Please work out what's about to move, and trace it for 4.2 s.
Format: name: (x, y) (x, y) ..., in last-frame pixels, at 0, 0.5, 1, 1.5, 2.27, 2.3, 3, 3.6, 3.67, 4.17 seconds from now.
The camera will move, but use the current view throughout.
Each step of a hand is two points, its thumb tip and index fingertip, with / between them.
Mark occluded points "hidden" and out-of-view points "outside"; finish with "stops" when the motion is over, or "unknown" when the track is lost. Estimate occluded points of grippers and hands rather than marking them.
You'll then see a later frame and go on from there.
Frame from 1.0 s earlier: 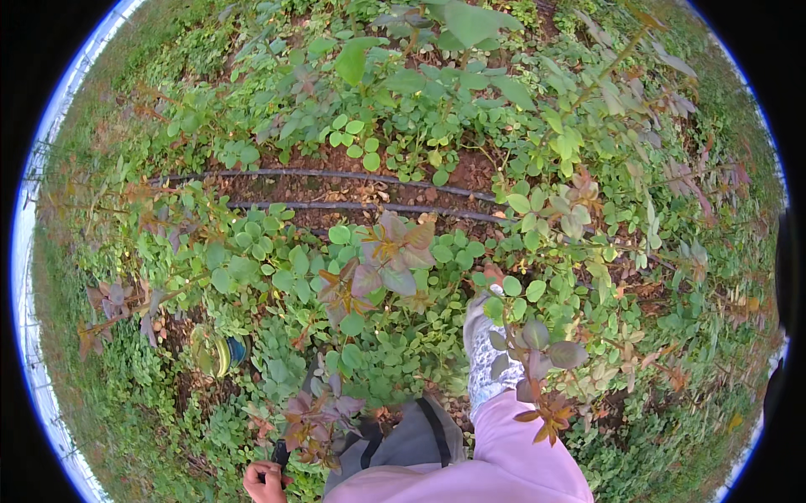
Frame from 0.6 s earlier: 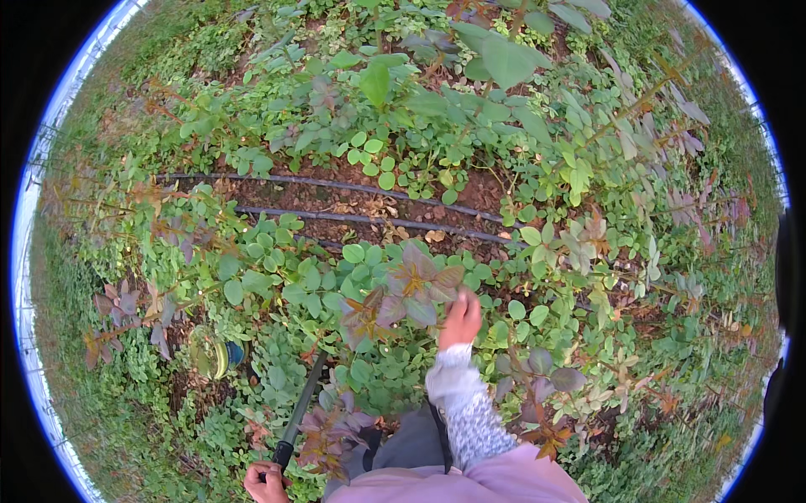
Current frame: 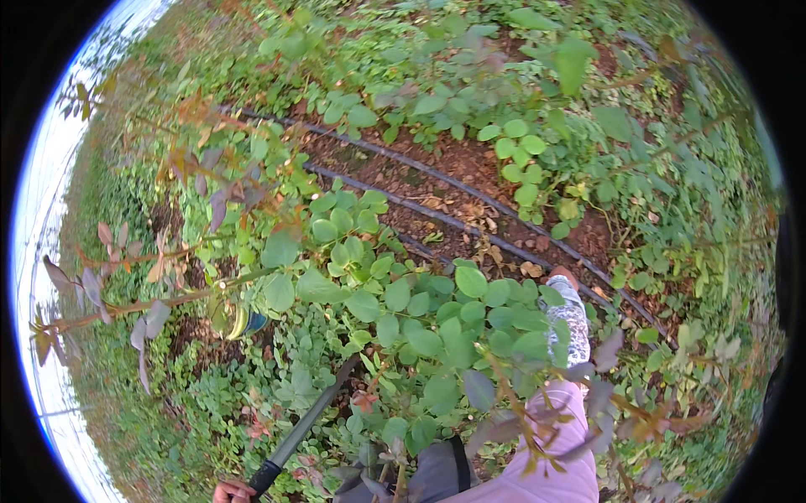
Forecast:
long metal pole tool with black grip: (302, 428) (301, 429) (264, 450) (228, 449) (216, 456) (213, 457) (126, 494) (130, 429) (131, 417) (128, 378)
left hand: (234, 490)/(241, 495) (241, 481)/(245, 486) (242, 466)/(244, 470) (224, 459)/(225, 461) (221, 469)/(224, 468) (218, 470)/(222, 468) outside (139, 444)/(142, 448) (139, 433)/(142, 437) (114, 406)/(114, 404)
right hand: (548, 280)/(554, 277) (558, 233)/(555, 241) (578, 285)/(569, 288) (579, 422)/(589, 417) (156, 324)/(162, 305) (148, 322)/(153, 299) (245, 361)/(252, 357) (218, 349)/(222, 347) (217, 344)/(221, 343) (254, 331)/(260, 333)

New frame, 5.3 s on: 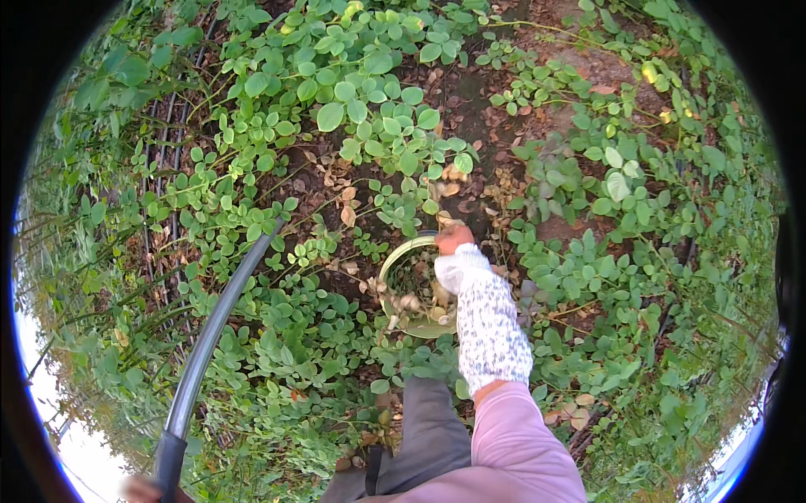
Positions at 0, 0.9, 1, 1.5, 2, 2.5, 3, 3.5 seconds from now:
long metal pole tool with black grip: (205, 346) (213, 332) (214, 333) (213, 333) (216, 323) (216, 346) (202, 362) (200, 390)
green stem with dried leaves: hidden hidden hidden hidden (525, 309) (533, 330) (602, 338) (557, 324)
dried brown twig with withered leaves: (443, 207) (503, 269) (507, 266) (562, 279) stops
left hand: outside/(150, 496) (157, 478)/(154, 486) (160, 485)/(157, 485) (149, 467)/(143, 478) (148, 478)/(138, 478) (162, 477)/(135, 483) (135, 469)/(147, 465) (145, 474)/(157, 475)
right hand: (437, 238)/(443, 235) (449, 266)/(449, 276) (451, 269)/(454, 280) (552, 305)/(545, 306) (573, 301)/(569, 303) (543, 330)/(543, 332) (585, 355)/(589, 354) (548, 329)/(553, 326)

